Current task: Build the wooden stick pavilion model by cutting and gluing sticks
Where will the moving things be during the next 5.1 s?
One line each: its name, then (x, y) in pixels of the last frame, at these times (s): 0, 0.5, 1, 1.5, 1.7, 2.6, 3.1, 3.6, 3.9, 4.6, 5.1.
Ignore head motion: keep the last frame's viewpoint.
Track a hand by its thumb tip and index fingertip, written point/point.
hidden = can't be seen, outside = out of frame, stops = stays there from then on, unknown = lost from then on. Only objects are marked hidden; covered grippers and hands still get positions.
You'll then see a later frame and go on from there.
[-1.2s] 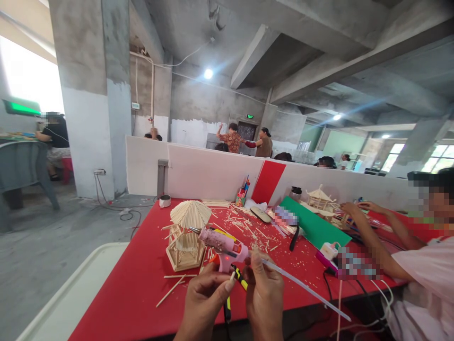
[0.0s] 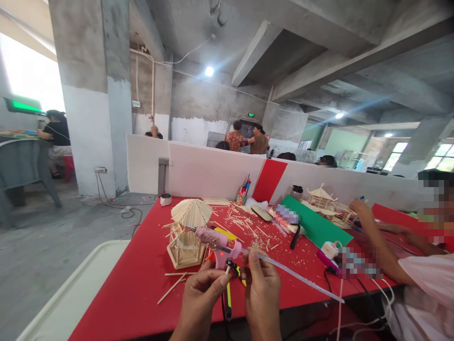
pink hot glue gun: (221, 243) (212, 248) (201, 254) (199, 252) (199, 251) (197, 251) (198, 252) (200, 254) (200, 253) (205, 250) (204, 247)
long translucent glue stick: (297, 276) (291, 279) (271, 270) (259, 265) (259, 265) (258, 268) (256, 268) (261, 269) (262, 273) (250, 256) (258, 247)
short wooden stick: (228, 270) (219, 274) (209, 276) (206, 274) (205, 275) (203, 276) (203, 276) (207, 278) (206, 277) (188, 275) (173, 259)
left hand: (229, 275)/(230, 285) (220, 278)/(221, 293) (209, 281)/(211, 292) (205, 279)/(207, 292) (205, 279)/(207, 294) (202, 281)/(202, 297) (202, 281)/(203, 295) (205, 284)/(207, 297) (205, 285)/(207, 297) (188, 280)/(192, 287) (173, 261)/(175, 269)
right hand: (250, 253)/(246, 255) (241, 253)/(240, 255) (227, 254)/(229, 258) (224, 253)/(226, 258) (223, 253)/(225, 258) (220, 254)/(224, 258) (218, 254)/(224, 258) (224, 257)/(227, 258) (221, 262)/(232, 250) (205, 255)/(210, 267) (208, 250)/(211, 268)

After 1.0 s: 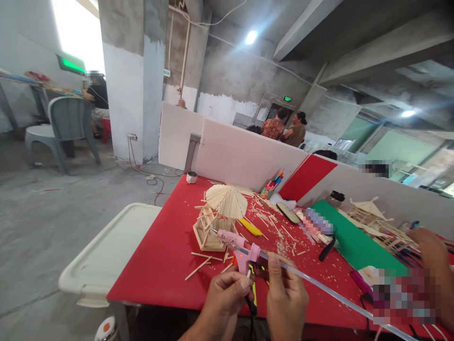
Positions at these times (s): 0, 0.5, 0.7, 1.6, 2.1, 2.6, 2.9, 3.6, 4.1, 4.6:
pink hot glue gun: (239, 246) (237, 243) (236, 243) (234, 242) (234, 243) (237, 245) (237, 245) (242, 242) (241, 238) (239, 235)
long translucent glue stick: (333, 294) (315, 282) (315, 282) (315, 286) (314, 285) (316, 287) (312, 289) (306, 269) (318, 262) (317, 259)
short wooden stick: (249, 274) (245, 270) (244, 271) (241, 271) (241, 271) (245, 275) (244, 273) (223, 264) (205, 241) (207, 235)
left hand: (251, 280)/(250, 292) (246, 277)/(245, 289) (246, 277)/(245, 291) (242, 277)/(239, 293) (242, 277)/(240, 291) (244, 281)/(243, 293) (244, 282)/(244, 294) (225, 271)/(226, 277) (206, 244)/(206, 251) (209, 239)/(209, 245)
right hand: (272, 256)/(266, 257) (268, 254)/(263, 256) (267, 254)/(262, 255) (263, 254)/(261, 255) (262, 254)/(261, 255) (266, 257)/(263, 256) (260, 261)/(267, 247) (247, 250)/(245, 261) (248, 245)/(245, 261) (246, 241)/(243, 257)

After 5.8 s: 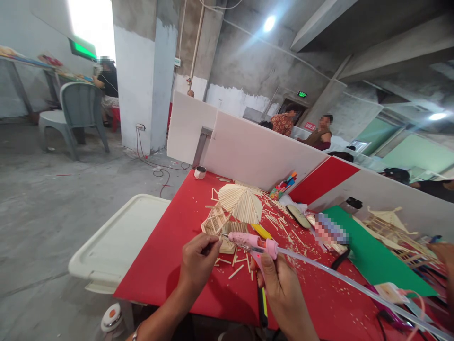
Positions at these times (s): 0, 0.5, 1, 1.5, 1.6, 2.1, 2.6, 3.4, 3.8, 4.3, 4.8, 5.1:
long translucent glue stick: (355, 283) (359, 286) (363, 291) (364, 294) (364, 294) (366, 296) (385, 309) (384, 313) (383, 316) (382, 312) (381, 312) (378, 312)
short wooden stick: (220, 237) (220, 235) (222, 234) (222, 232) (221, 232) (221, 232) (221, 230) (222, 229) (220, 227) stops
left hand: (219, 240)/(223, 246) (218, 240)/(222, 245) (221, 238)/(222, 244) (223, 236)/(222, 241) (223, 236)/(222, 242) (223, 237)/(223, 238) (224, 235)/(222, 236) (222, 236)/(218, 229) (220, 234)/(214, 226) stops
right hand: (263, 254)/(255, 268) (265, 255)/(257, 270) (264, 254)/(256, 269) (264, 254)/(254, 264) (263, 253)/(254, 263) (262, 252)/(252, 262) (263, 249)/(252, 260) (264, 249)/(255, 264) (264, 248)/(252, 260) (263, 245)/(250, 255) (261, 243)/(249, 256) (259, 244)/(248, 257)

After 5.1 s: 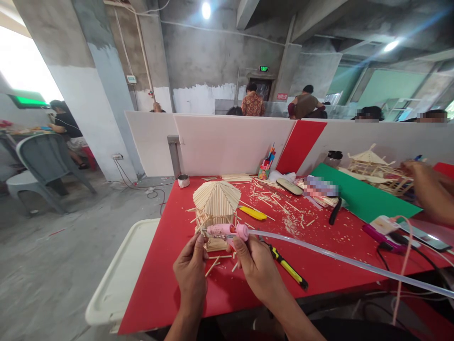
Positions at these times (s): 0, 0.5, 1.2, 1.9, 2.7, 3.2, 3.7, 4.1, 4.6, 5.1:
long translucent glue stick: (348, 260) (349, 264) (349, 267) (351, 269) (354, 271) (353, 273) (354, 275) (358, 278) stops

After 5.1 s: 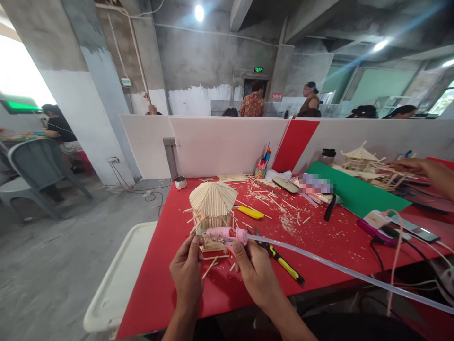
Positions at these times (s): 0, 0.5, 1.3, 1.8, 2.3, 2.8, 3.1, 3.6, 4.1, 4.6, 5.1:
pink hot glue gun: (227, 235) (227, 235) (231, 235) (238, 237) (257, 236) (262, 237) (253, 235) (236, 234) (232, 235) stops
long translucent glue stick: (348, 271) (348, 271) (349, 277) (329, 251) (326, 234) (332, 236) (325, 237) (307, 233) (308, 241) stops
short wooden stick: (197, 233) (197, 233) (194, 235) (194, 236) (196, 249) (207, 250) (197, 244) (192, 237) (194, 231) stops
left hand: (199, 238)/(196, 233) (199, 238)/(196, 232) (195, 241)/(194, 236) (196, 242)/(193, 237) (197, 251)/(197, 250) (208, 252)/(208, 254) (198, 248)/(194, 241) (194, 242)/(187, 232) (193, 241)/(193, 234) stops
right hand: (234, 241)/(228, 245) (234, 241)/(229, 248) (242, 242)/(237, 256) (246, 250)/(242, 258) (267, 245)/(259, 254) (274, 246)/(266, 259) (266, 245)/(258, 257) (245, 243)/(239, 247) (239, 243)/(235, 239) stops

